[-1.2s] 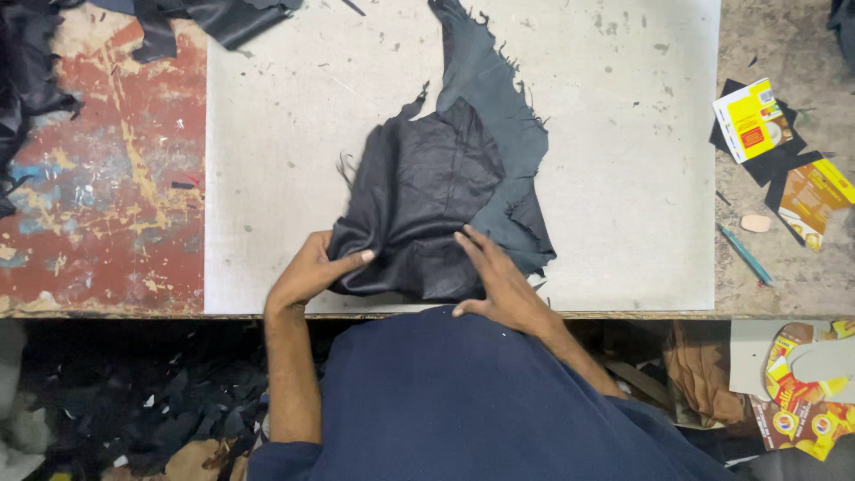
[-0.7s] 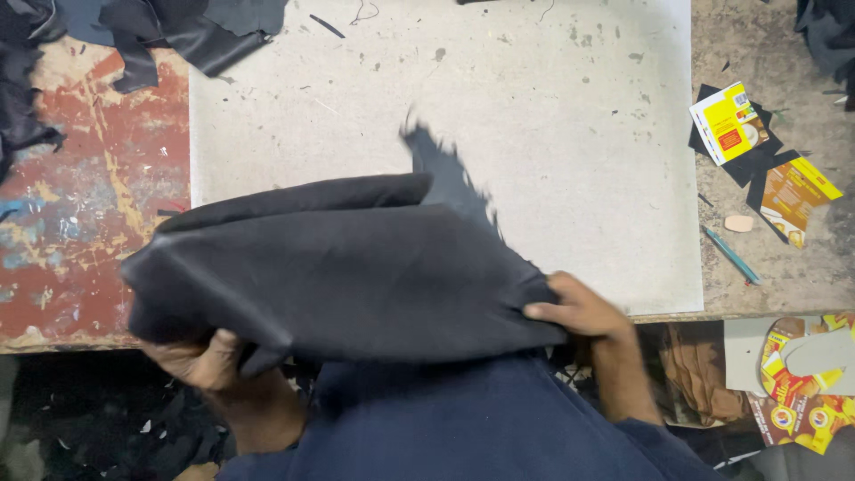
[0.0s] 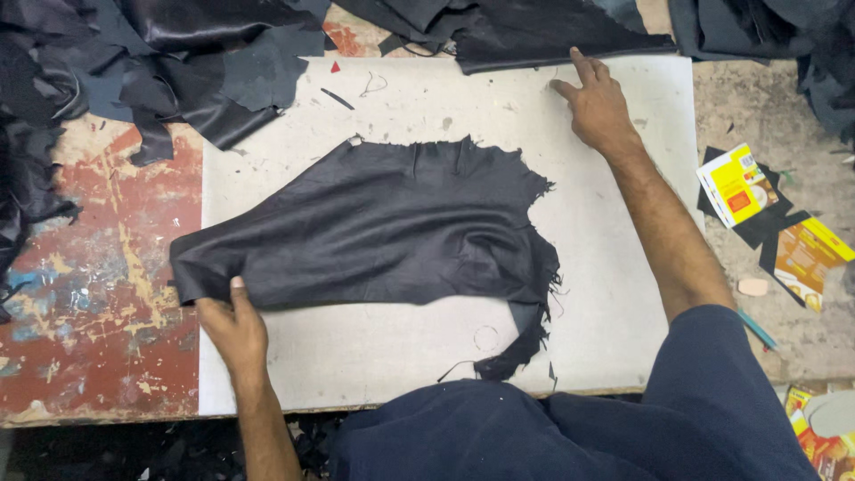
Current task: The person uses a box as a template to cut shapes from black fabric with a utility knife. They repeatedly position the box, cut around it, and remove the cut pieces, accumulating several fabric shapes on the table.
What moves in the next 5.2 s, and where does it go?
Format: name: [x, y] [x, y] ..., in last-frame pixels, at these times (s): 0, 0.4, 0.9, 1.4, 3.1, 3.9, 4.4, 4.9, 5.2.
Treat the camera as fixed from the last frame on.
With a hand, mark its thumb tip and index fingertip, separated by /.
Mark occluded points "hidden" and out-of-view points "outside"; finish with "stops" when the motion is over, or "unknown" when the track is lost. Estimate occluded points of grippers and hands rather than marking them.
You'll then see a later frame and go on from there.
black leather piece with a ragged tail: [394, 227] [410, 222] [441, 237] hidden hidden hidden hidden hidden hidden
black leather piece with a pointed end: [554, 32] [557, 18] [632, 271] [615, 287] [422, 182] [446, 249] [503, 243] [465, 209] [416, 268]
left hand: [236, 279]/[217, 275] [388, 279]/[407, 259] [388, 235]/[364, 212] unknown
right hand: [577, 102]/[550, 82] [592, 71]/[582, 71] [629, 352]/[623, 341] [605, 358]/[610, 355] [641, 216]/[648, 195] [661, 330]/[669, 303] [712, 286]/[704, 292] [677, 260]/[669, 244] [627, 313]/[616, 284]

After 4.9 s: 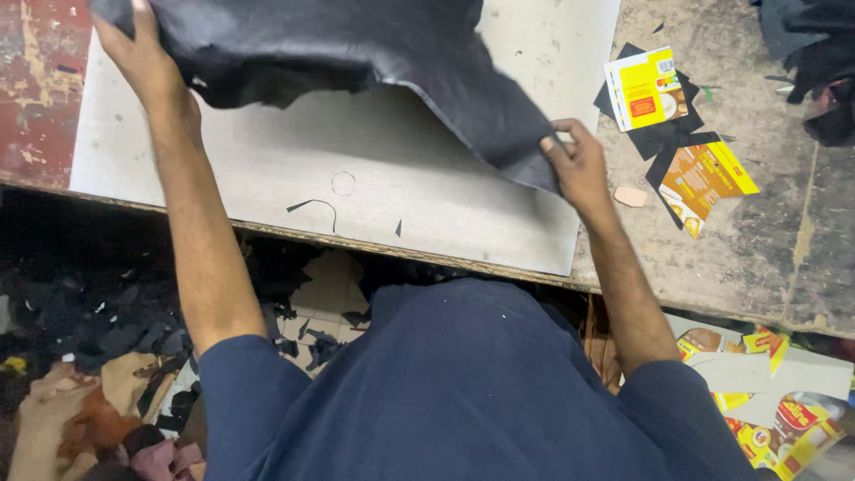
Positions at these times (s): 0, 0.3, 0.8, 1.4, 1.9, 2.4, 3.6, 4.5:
black leather piece with a pointed end: [341, 47] [319, 130] [318, 143] [316, 138] [316, 136] [316, 136] [316, 136] [307, 128]
orange and yellow cardboard box template: [704, 183] [704, 183] [704, 183] [699, 183] [704, 183] [736, 198] [432, 185] [428, 185]
right hand: [542, 138]/[544, 125] [498, 202]/[493, 169] [516, 216]/[500, 192] [669, 200]/[720, 155] [680, 197]/[747, 159] [774, 199]/[799, 180] [469, 204]/[458, 185] [455, 142]/[459, 141]

